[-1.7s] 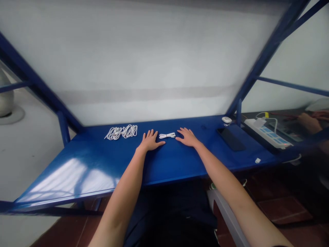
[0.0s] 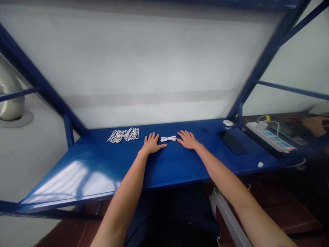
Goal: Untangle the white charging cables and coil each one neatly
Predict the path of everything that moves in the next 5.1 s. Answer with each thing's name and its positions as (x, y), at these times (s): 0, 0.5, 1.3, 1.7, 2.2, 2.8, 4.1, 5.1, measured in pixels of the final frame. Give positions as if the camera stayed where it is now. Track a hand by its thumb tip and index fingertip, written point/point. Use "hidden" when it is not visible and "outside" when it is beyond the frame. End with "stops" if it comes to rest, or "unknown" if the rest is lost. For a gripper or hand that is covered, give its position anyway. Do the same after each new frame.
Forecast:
tied white cable bundle: (169, 139) (169, 139) (169, 139) (169, 139) (169, 139) (169, 139) (184, 126) (194, 123)

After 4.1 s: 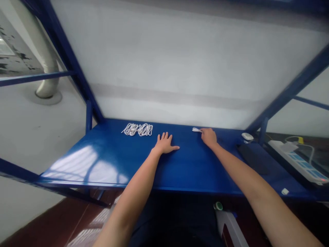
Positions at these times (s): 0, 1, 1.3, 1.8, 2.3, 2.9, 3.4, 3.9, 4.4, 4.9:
tied white cable bundle: (199, 130) (210, 129) stops
white charging cable: (149, 130) (149, 129) (151, 130) (156, 130) (180, 139) (184, 144) stops
left hand: (180, 147)/(172, 135) (165, 135)/(157, 132) (167, 136)/(160, 134) (167, 137)/(160, 132) (182, 147)/(183, 149) (178, 137)/(180, 137) (181, 146)/(184, 144) (181, 145)/(184, 146) (185, 146)/(181, 150) (186, 145)/(184, 148)
right hand: (204, 132)/(200, 129) (189, 142)/(189, 142) (189, 142)/(189, 142) (189, 142)/(189, 142) (187, 143)/(185, 141) (184, 144)/(185, 144) (188, 142)/(187, 143) stops

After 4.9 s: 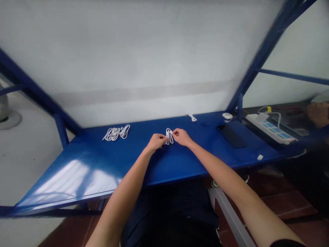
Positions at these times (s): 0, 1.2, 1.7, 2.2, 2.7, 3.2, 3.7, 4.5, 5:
white charging cable: (169, 137) (169, 135) (169, 135) (169, 137) (170, 136) (160, 141) (153, 143) (157, 143) (161, 143)
left hand: (170, 138)/(168, 141) (168, 140)/(171, 137) (171, 142)/(168, 140) (166, 136)/(166, 141) (168, 138)/(167, 141) (137, 143)/(138, 147) (108, 150)/(108, 157) (119, 153)/(116, 160) (138, 145)/(136, 149)
right hand: (173, 135)/(172, 135) (173, 133)/(173, 134) (173, 134)/(172, 134) (172, 134)/(173, 135) (174, 134)/(173, 134) (187, 134)/(186, 135) (198, 132)/(198, 134) (197, 133)/(197, 135) (185, 136)/(185, 137)

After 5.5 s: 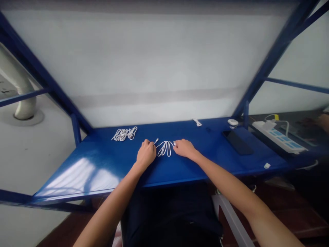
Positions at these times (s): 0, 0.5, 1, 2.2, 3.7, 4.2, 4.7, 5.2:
white charging cable: (164, 148) (165, 147) (167, 147) (169, 148) (173, 140) (180, 144) (176, 140) (184, 143)
left hand: (154, 146)/(153, 146) (164, 148)/(162, 146) (165, 147)/(167, 151) (166, 148)/(171, 151) (172, 134)/(173, 138) (180, 139)/(176, 146) (176, 137)/(174, 143) (184, 147)/(181, 147)
right hand: (176, 147)/(176, 148) (172, 148)/(173, 149) (171, 152)/(175, 154) (169, 150)/(170, 149) (173, 134)/(178, 141) (176, 143)/(181, 144) (175, 135)/(179, 144) (182, 134)/(188, 142)

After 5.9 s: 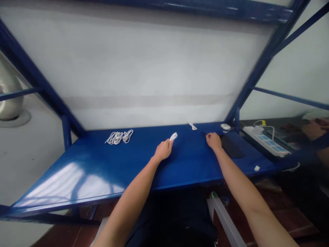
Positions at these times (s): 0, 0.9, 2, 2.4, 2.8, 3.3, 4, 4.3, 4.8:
white charging cable: (172, 140) (164, 134) (160, 133) (164, 132) (170, 135) (169, 137) stops
small black twist tie: (206, 135) (168, 135) (169, 136) (172, 135) hidden hidden hidden hidden hidden
left hand: (173, 141)/(171, 147) (165, 133)/(167, 139) (160, 130)/(160, 138) (167, 133)/(166, 142) (172, 135)/(169, 143) (171, 140)/(170, 142) (170, 143)/(166, 145) (170, 142)/(168, 143) (169, 136)/(168, 142)
right hand: (207, 136)/(206, 137) (170, 136)/(168, 138) (171, 136)/(169, 138) (173, 136)/(173, 137) (170, 138)/(171, 138) (170, 138)/(170, 138) (166, 141)/(169, 145) stops

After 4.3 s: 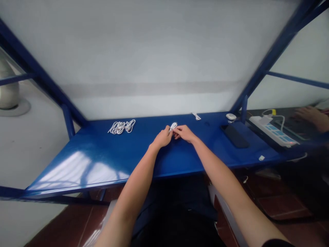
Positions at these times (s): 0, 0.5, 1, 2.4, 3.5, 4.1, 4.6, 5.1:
left hand: (173, 132)/(171, 133) (172, 125)/(171, 131) (173, 127)/(170, 132) (173, 126)/(171, 131) (171, 125)/(168, 130) (172, 126)/(170, 131) (170, 126)/(168, 131) (168, 127)/(167, 134)

